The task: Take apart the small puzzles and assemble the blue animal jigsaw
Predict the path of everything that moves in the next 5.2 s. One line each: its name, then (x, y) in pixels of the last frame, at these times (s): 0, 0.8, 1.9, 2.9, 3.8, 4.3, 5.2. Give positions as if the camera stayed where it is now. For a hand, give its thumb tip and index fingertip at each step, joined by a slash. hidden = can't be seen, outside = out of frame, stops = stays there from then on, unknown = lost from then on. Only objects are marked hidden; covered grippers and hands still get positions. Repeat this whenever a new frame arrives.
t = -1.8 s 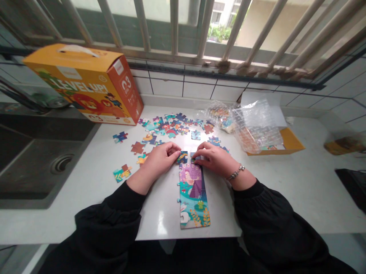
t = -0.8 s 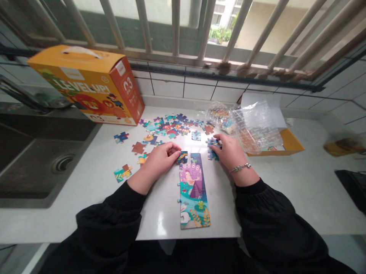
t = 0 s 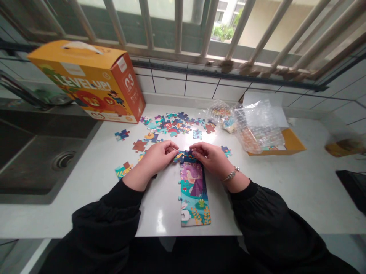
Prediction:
left hand: (178, 152)/(178, 153) (173, 152)/(173, 152) (174, 153)/(175, 152) (174, 154)/(173, 152) (179, 158)/(178, 154) (178, 162)/(180, 156) (178, 162)/(181, 154)
right hand: (193, 154)/(190, 150) (192, 158)/(191, 155) (191, 157)/(189, 155) (192, 153)/(187, 153) (186, 163)/(182, 158) stops

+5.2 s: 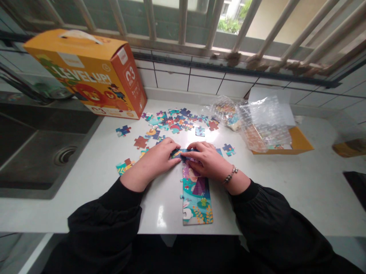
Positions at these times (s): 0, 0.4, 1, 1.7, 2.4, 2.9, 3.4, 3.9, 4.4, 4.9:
assembled peacock jigsaw section: (197, 191) (197, 191) (197, 191) (198, 187) (205, 184) stops
blue jigsaw piece with yellow streaks: (177, 154) (177, 154) hidden hidden hidden (188, 149) stops
dark navy jigsaw piece: (185, 152) (185, 152) (193, 153) (193, 153) (193, 153) (193, 153) (193, 153) (193, 153) (193, 153) hidden
blue jigsaw edge piece: (219, 152) (219, 152) (217, 153) (215, 154) (218, 154) (206, 163) (206, 164) (198, 157) (187, 148) (187, 146)
blue and teal jigsaw piece with red spot: (229, 150) (229, 150) (229, 150) hidden hidden (234, 155) (232, 156) (229, 156) (214, 157) (190, 163)
left hand: (180, 159)/(183, 151) (180, 159)/(183, 152) (183, 160)/(185, 155) (189, 197)/(196, 159) (197, 192)/(203, 157) (185, 155)/(186, 149) (206, 173)/(204, 160) (197, 163)/(194, 156) (186, 149)/(188, 146) (187, 163)/(185, 160)
right hand: (189, 162)/(181, 156) (189, 162)/(181, 156) (199, 153)/(191, 146) (221, 159)/(216, 152) (220, 158)/(221, 150) (235, 154)/(233, 153) (230, 161)/(233, 153) (228, 162)/(234, 150) (213, 164)/(222, 147) (190, 170)/(191, 159)

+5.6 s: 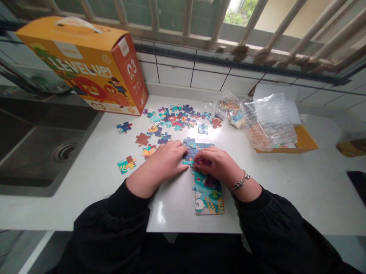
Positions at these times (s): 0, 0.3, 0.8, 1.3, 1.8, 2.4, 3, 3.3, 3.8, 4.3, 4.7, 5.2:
blue jigsaw edge piece: (189, 144) (189, 144) (189, 144) (189, 144) (189, 144) (193, 146) (191, 152) (191, 153) (181, 150) (179, 145) (181, 143) (184, 144)
left hand: (185, 164)/(186, 157) (185, 165)/(185, 159) (186, 165)/(185, 158) (187, 165)/(185, 158) (190, 163)/(188, 158) (189, 153)/(189, 149) (189, 159)/(186, 152) (189, 161)/(190, 150) (181, 155)/(178, 149) (179, 148)/(176, 144) (180, 145)/(179, 141) (178, 145)/(182, 143)
right hand: (195, 166)/(196, 163) (195, 165)/(197, 165) (197, 162)/(196, 162) (196, 163)/(195, 163) (198, 159)/(196, 158) (197, 150)/(195, 140) (202, 147)/(196, 137) (204, 145)/(198, 136) (204, 146)/(199, 136) (197, 152)/(194, 149) (195, 153)/(193, 152) (196, 153)/(193, 152)

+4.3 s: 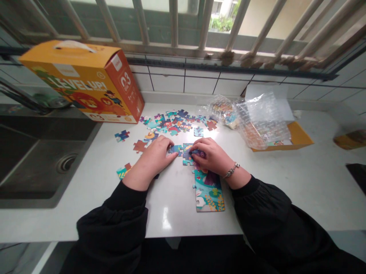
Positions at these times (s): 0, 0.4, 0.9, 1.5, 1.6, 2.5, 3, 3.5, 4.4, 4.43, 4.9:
indigo jigsaw piece with leaf pattern: hidden hidden hidden (163, 140) (163, 140) (166, 151) (168, 153) (177, 157) (174, 148) (174, 148) (168, 145)
left hand: (176, 153)/(173, 149) (177, 150)/(176, 146) (175, 149)/(179, 148) (165, 145)/(163, 137) (167, 146)/(162, 136) (164, 144)/(169, 145) (167, 146)/(174, 145) (175, 155)/(175, 154) (172, 151)/(168, 144) (173, 151)/(168, 145) (167, 145)/(159, 146)
right hand: (194, 155)/(191, 153) (192, 156)/(190, 156) (192, 156)/(190, 156) (204, 142)/(201, 143) (204, 143)/(202, 143) stops

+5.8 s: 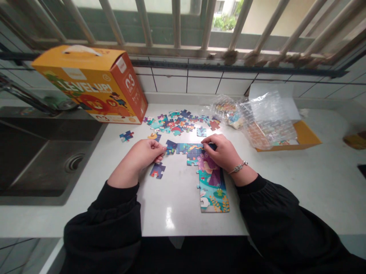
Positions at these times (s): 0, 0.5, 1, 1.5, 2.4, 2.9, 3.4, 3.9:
indigo jigsaw piece with leaf pattern: (171, 148) (171, 149) (171, 149) (170, 149) (164, 145) stops
left hand: (171, 150)/(163, 153) (168, 150)/(162, 157) (174, 154)/(176, 147) (174, 153)/(175, 149) (167, 150)/(167, 144) (165, 149)/(167, 143) (162, 146)/(161, 141) (136, 139)/(139, 137)
right hand: (205, 145)/(203, 146) (205, 145)/(203, 146) (205, 145)/(203, 146) (204, 145)/(203, 146) (205, 145)/(203, 146) (205, 145)/(203, 146) (204, 145)/(203, 146) (215, 135)/(213, 134)

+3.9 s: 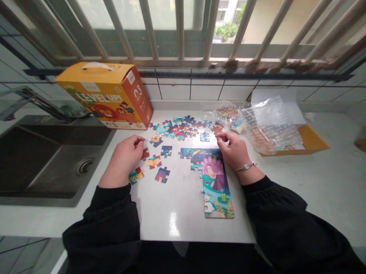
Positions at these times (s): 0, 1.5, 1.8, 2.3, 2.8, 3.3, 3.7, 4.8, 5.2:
pink and teal jigsaw piece: (181, 135) (181, 135) (181, 135) (181, 135) (188, 139) stops
left hand: (142, 144)/(145, 142) (139, 180)/(135, 174) (141, 177)/(139, 172) (172, 150)/(173, 147) (182, 150)/(182, 139) (180, 147)/(176, 134) (178, 144)/(175, 135) (125, 143)/(127, 143) (147, 161)/(142, 152)
right hand: (219, 140)/(216, 139) (221, 134)/(220, 134) (221, 133)/(219, 135) (221, 133)/(219, 134) (221, 132)/(218, 132) (230, 126)/(229, 118) (219, 131)/(213, 132) (232, 124)/(225, 136) (232, 124)/(225, 136)

